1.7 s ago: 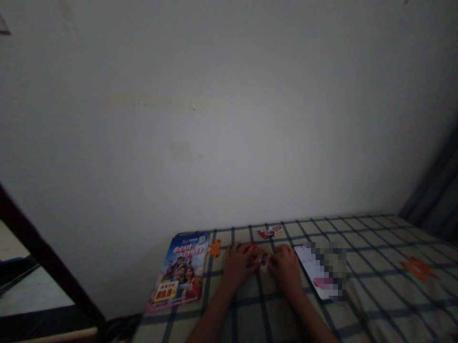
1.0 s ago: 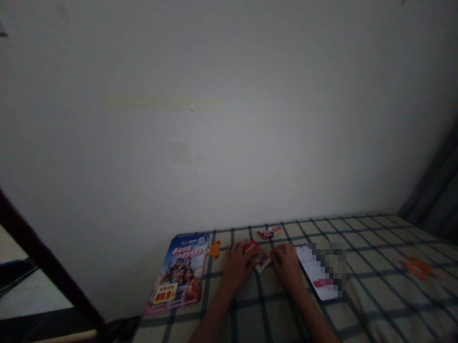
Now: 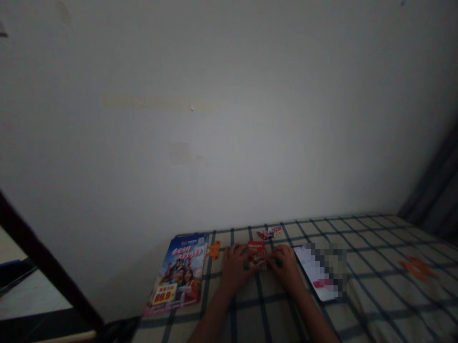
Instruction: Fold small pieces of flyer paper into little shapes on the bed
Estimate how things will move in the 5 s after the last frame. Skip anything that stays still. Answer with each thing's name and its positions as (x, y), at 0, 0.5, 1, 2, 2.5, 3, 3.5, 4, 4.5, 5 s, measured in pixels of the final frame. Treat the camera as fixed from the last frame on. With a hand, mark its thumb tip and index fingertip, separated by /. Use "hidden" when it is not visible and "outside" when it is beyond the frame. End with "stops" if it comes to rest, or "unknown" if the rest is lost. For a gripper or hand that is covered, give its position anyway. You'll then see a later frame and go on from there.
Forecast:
left hand: (259, 268)/(255, 253) (249, 258)/(251, 246) (241, 263)/(250, 251) (254, 270)/(254, 257) (256, 270)/(256, 261) (255, 270)/(254, 255) (252, 265)/(252, 257) stops
right hand: (270, 259)/(269, 258) (268, 264)/(267, 259) (270, 264)/(262, 259) (265, 267)/(262, 261) (267, 262)/(266, 260) (266, 264)/(260, 257) stops

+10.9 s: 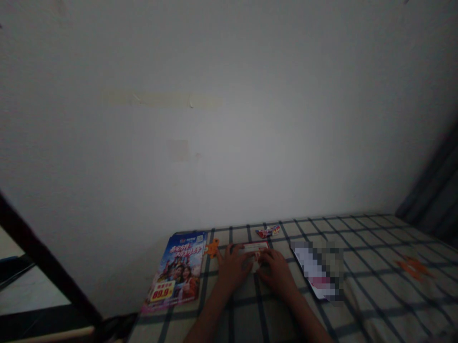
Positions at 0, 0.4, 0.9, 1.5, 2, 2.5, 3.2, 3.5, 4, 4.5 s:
left hand: (252, 263)/(254, 254) (251, 264)/(254, 254) (257, 268)/(254, 254) (259, 269)/(254, 255) (257, 270)/(254, 254) (257, 270)/(254, 255) (257, 271)/(255, 255) (258, 270)/(255, 254) (258, 268)/(255, 254) (255, 265)/(252, 250)
right hand: (263, 271)/(259, 263) (266, 264)/(260, 260) (267, 265)/(262, 262) (265, 269)/(260, 268) (268, 266)/(264, 263) (272, 262)/(268, 255) (276, 256)/(272, 249) (279, 255)/(275, 247) (270, 252)/(269, 252) (268, 255)/(269, 254)

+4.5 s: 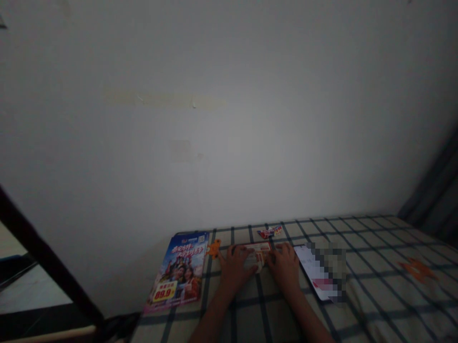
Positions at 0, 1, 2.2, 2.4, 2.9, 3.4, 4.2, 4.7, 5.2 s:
left hand: (256, 266)/(253, 250) (254, 264)/(252, 251) (253, 265)/(256, 257) (256, 267)/(257, 256) (259, 271)/(256, 257) (259, 272)/(257, 257) (259, 270)/(257, 257) (258, 274)/(255, 255) (257, 274)/(254, 260)
right hand: (270, 256)/(270, 255) (266, 270)/(269, 254) (271, 265)/(269, 254) (270, 263)/(269, 256) (268, 259)/(270, 255) (273, 251)/(276, 251) (272, 250)/(269, 248) (264, 260)/(259, 256) (265, 262)/(258, 255)

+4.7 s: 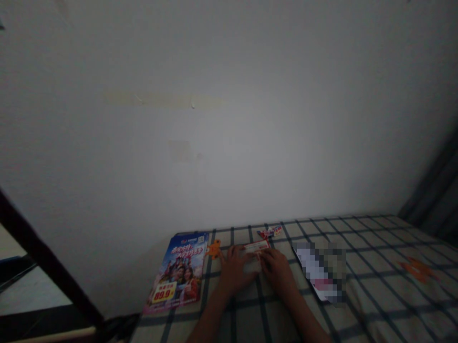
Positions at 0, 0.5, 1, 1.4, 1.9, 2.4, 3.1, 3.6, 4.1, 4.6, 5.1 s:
left hand: (258, 274)/(255, 255) (257, 275)/(254, 261) (257, 269)/(252, 265) (256, 271)/(252, 266) (247, 262)/(244, 264) (247, 260)/(249, 254) (252, 263)/(252, 260) (253, 261)/(254, 260) (253, 262)/(254, 254) (255, 264)/(254, 258) (251, 264)/(253, 258)
right hand: (264, 261)/(259, 256) (265, 263)/(258, 255) (266, 264)/(258, 262) (263, 271)/(259, 269) (264, 268)/(261, 268) (264, 268)/(259, 264) (262, 268)/(258, 266) (265, 267)/(256, 261) (264, 265)/(258, 257) (262, 265)/(262, 262) (263, 268)/(259, 258)

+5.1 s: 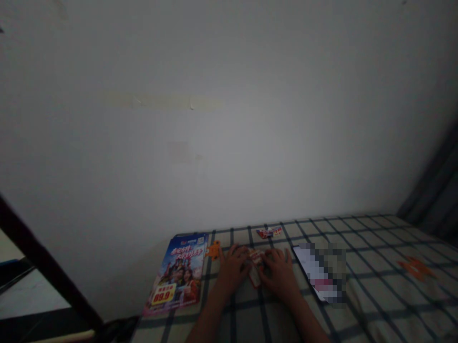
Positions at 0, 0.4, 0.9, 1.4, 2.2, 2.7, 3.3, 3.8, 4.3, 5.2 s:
right hand: (263, 269)/(259, 259) (271, 266)/(258, 255) (266, 268)/(255, 259) (266, 272)/(254, 262) (266, 273)/(255, 266) (266, 272)/(255, 266) (266, 265)/(257, 261) (262, 253)/(256, 250) (263, 257)/(256, 249) (262, 256)/(254, 246)

